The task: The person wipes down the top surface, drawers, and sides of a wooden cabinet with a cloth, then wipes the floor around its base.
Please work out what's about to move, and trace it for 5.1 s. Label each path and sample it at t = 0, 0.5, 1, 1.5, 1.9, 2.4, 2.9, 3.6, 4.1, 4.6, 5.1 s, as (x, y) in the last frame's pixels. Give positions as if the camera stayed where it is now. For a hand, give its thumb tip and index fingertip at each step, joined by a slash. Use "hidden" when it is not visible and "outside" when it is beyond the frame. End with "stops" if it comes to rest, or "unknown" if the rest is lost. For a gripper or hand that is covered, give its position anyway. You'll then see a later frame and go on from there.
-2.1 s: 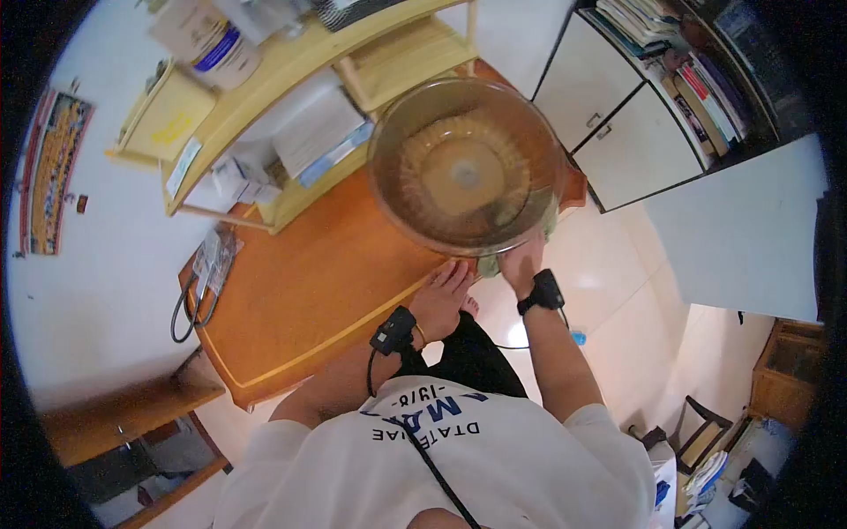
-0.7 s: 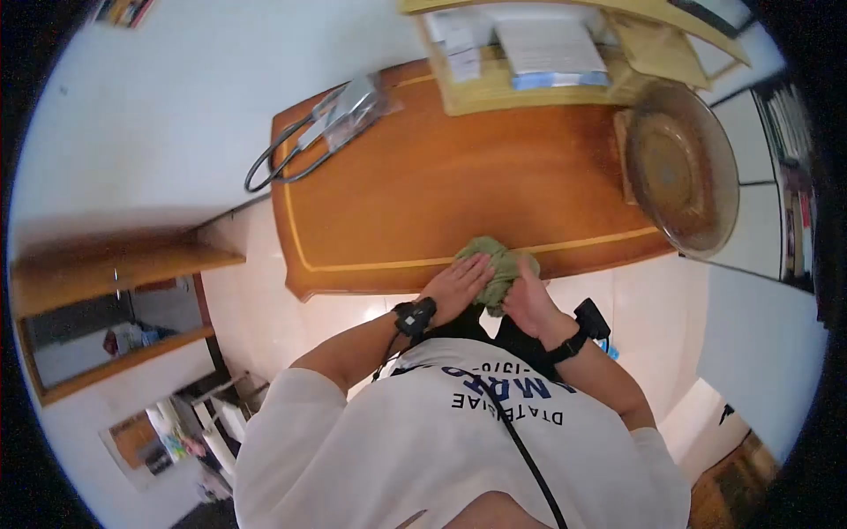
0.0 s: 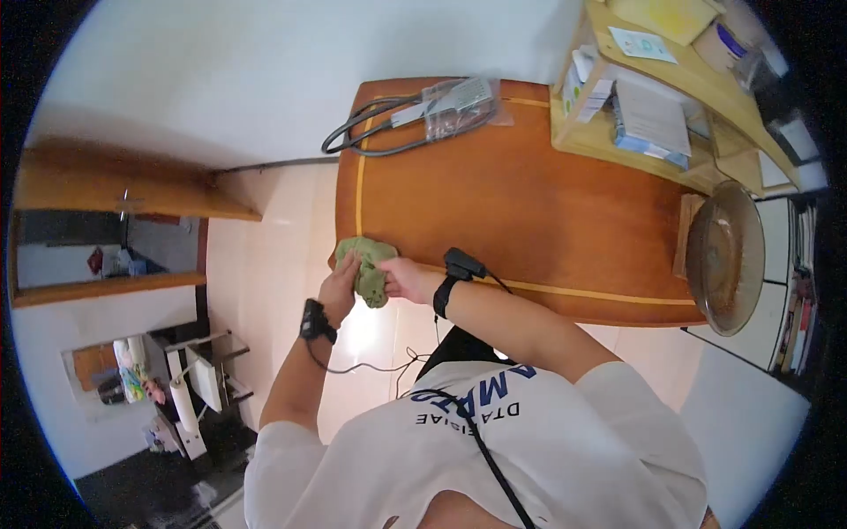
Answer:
green cleaning cloth: (369, 267) (502, 230) (606, 251) (610, 247) (608, 249) (606, 250) (600, 255) (575, 275) (569, 298) (572, 315) (655, 296)
left hand: (349, 283)/(357, 258) (489, 236)/(486, 199) (593, 255)/(602, 222) (592, 253)/(602, 223) (595, 255)/(603, 226) (594, 254)/(599, 226) (587, 270)/(586, 235) (559, 304)/(552, 288) (545, 309)/(535, 308) (560, 328)/(563, 316) (638, 321)/(643, 304)
right hand: (372, 256)/(370, 272) (527, 248)/(530, 249) (618, 277)/(631, 254) (606, 280)/(631, 257) (604, 279)/(630, 258) (611, 281)/(629, 260) (616, 279)/(627, 260) (617, 282)/(621, 269) (604, 302)/(612, 299) (572, 325)/(579, 314) (655, 305)/(665, 288)

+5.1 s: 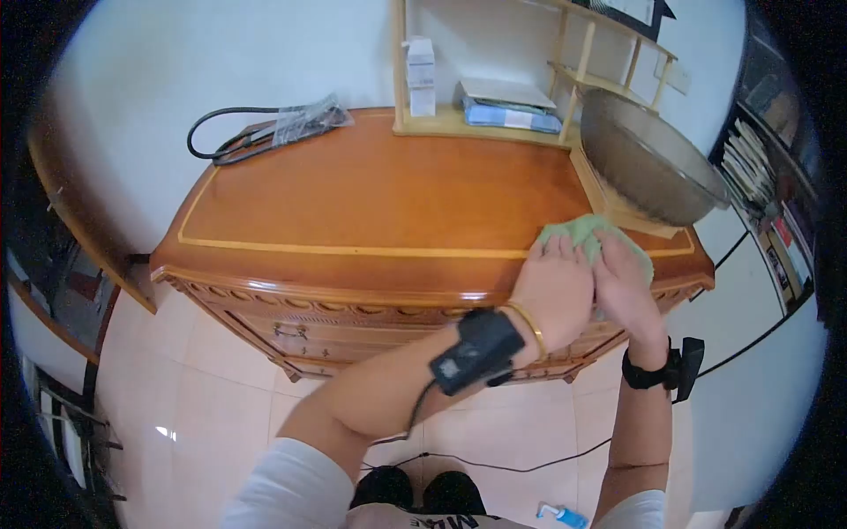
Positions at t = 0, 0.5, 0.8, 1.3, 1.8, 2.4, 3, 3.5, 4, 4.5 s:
green cleaning cloth: (585, 235) (474, 148) (407, 153) (397, 300) (399, 304) (202, 279) (212, 319) (202, 300) (208, 299) (233, 354)
left hand: (578, 281)/(571, 253) (462, 182)/(449, 163) (390, 186)/(388, 175) (360, 346)/(363, 324) (376, 330)/(369, 307) (215, 309)/(201, 291) (221, 336)/(208, 323) (218, 308)/(191, 296) (215, 314)/(207, 301) (233, 364)/(232, 330)
right hand: (595, 254)/(597, 232) (460, 164)/(479, 144) (408, 165)/(416, 146) (421, 339)/(415, 308) (391, 325)/(398, 298) (216, 316)/(201, 298) (237, 355)/(215, 332) (208, 267)/(208, 264) (238, 224)/(251, 227) (218, 230)/(230, 222)

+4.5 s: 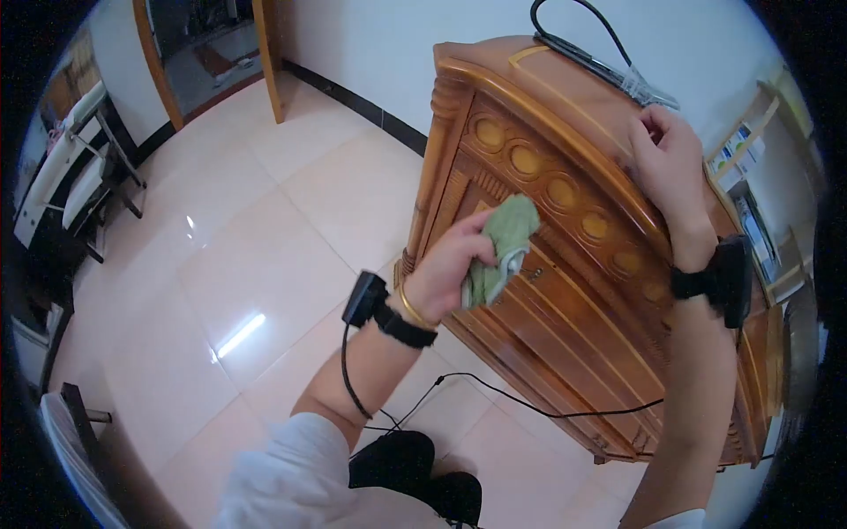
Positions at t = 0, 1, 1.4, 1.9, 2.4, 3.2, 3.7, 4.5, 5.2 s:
green cleaning cloth: (503, 246) (580, 426) (542, 358) (497, 308) (417, 227) (428, 198) (422, 185) (456, 197) (469, 220)
left hand: (497, 260)/(527, 218) (621, 379)/(609, 355) (549, 337)/(556, 320) (458, 291)/(472, 260) (403, 213)/(423, 203) (414, 198)/(430, 191) (411, 171)/(428, 163) (439, 196)/(449, 185) (456, 216)/(467, 205)
right hand: (637, 118)/(640, 124) (598, 452)/(604, 439) (590, 394)/(596, 385) (571, 372)/(602, 367) (461, 218)/(477, 194) (474, 168)/(469, 156) (470, 144)/(471, 134) (505, 178)/(512, 155) (520, 192)/(514, 172)

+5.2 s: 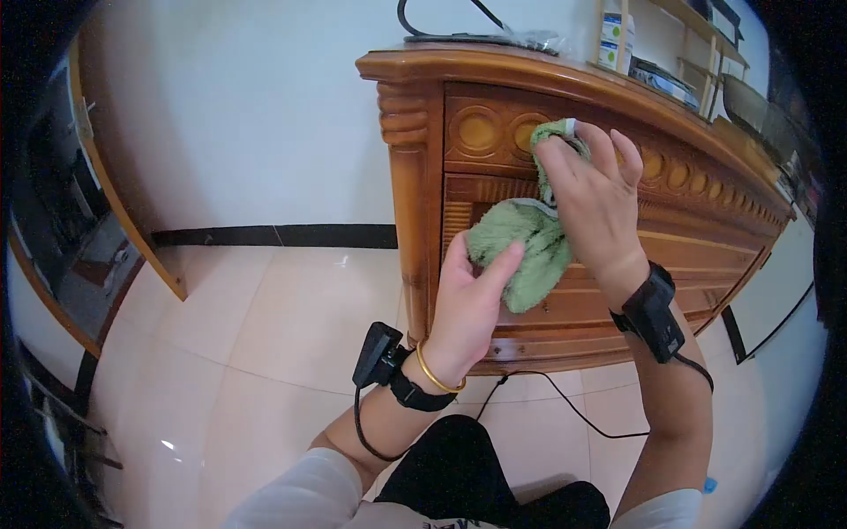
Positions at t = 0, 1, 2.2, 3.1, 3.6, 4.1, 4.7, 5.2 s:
green cleaning cloth: (529, 235) (530, 243) (563, 248) (553, 244) (569, 255) (578, 260) (595, 261) (580, 262)
left hand: (517, 241)/(505, 225) (531, 240)/(516, 224) (547, 251)/(536, 236) (540, 243)/(527, 227) (535, 256)/(525, 241) (547, 272)/(535, 250) (565, 274)/(555, 249) (569, 270)/(556, 251)
right hand: (561, 167)/(544, 150) (550, 172)/(542, 152) (593, 203)/(584, 164) (586, 171)/(600, 138) (614, 214)/(654, 179) (627, 219)/(653, 175) (638, 206)/(634, 168) (619, 202)/(628, 165)

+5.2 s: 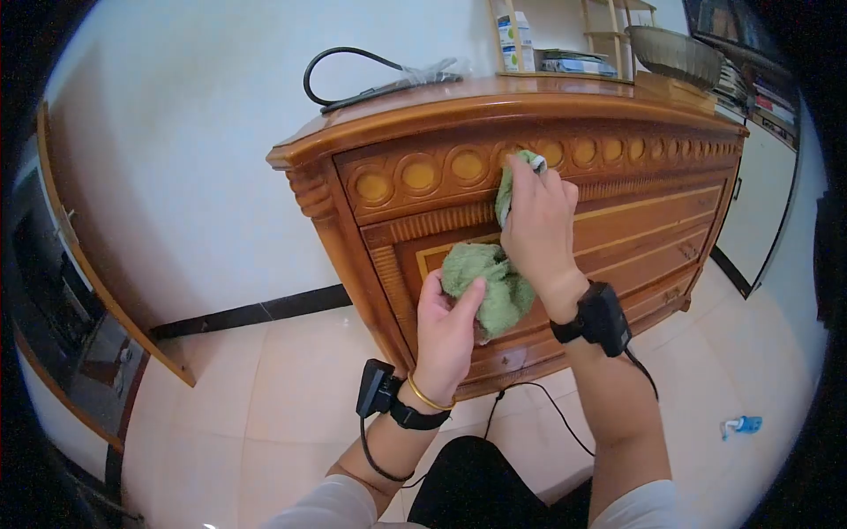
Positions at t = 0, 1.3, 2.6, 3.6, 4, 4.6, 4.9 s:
green cleaning cloth: (492, 268) (455, 323) (582, 142) (641, 187) (526, 240) (582, 255) (580, 237)
left hand: (480, 279)/(469, 266) (447, 280)/(437, 270) (465, 232)/(467, 170) stops
right hand: (518, 201)/(513, 165) (490, 257)/(491, 246) (567, 137)/(583, 127) (606, 166)/(611, 133) (556, 184)/(557, 147) (578, 183)/(562, 166) (573, 166)/(565, 151)

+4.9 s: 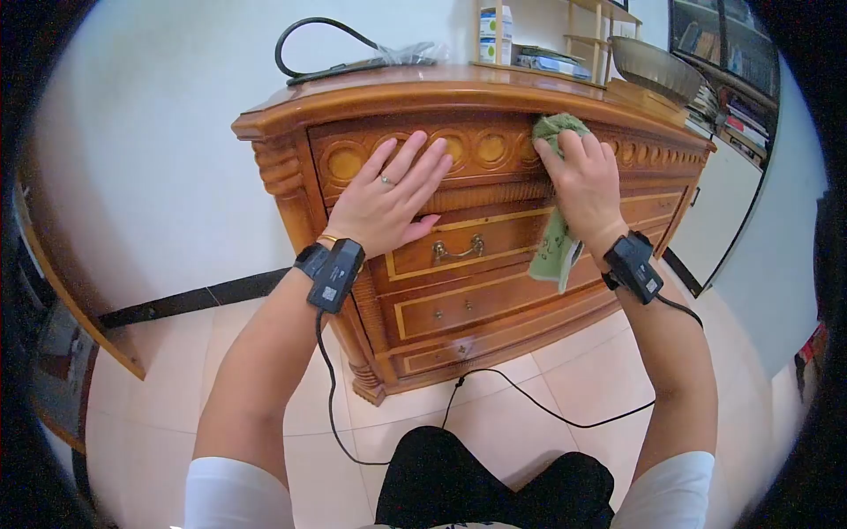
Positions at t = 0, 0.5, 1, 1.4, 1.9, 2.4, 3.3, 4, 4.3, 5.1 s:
green cleaning cloth: (556, 231) (513, 256) (533, 229) (553, 260) (496, 258) (504, 227) (616, 376) (576, 385) (572, 288) (596, 205)
left hand: (433, 219)/(447, 157) (432, 219)/(448, 157) (434, 218)/(447, 158) (434, 218)/(448, 157) (429, 216)/(446, 158) (423, 220)/(448, 162) (534, 428)/(539, 403) (533, 388)/(537, 371) (567, 249)/(565, 231) (556, 182)/(554, 159)
right hand: (555, 162)/(549, 146) (536, 170)/(532, 154) (548, 165)/(553, 146) (554, 181)/(543, 159) (501, 176)/(500, 161) (565, 166)/(543, 147) (657, 362)/(647, 338) (626, 369)/(635, 347) (587, 318)/(604, 294) (573, 225)/(581, 184)

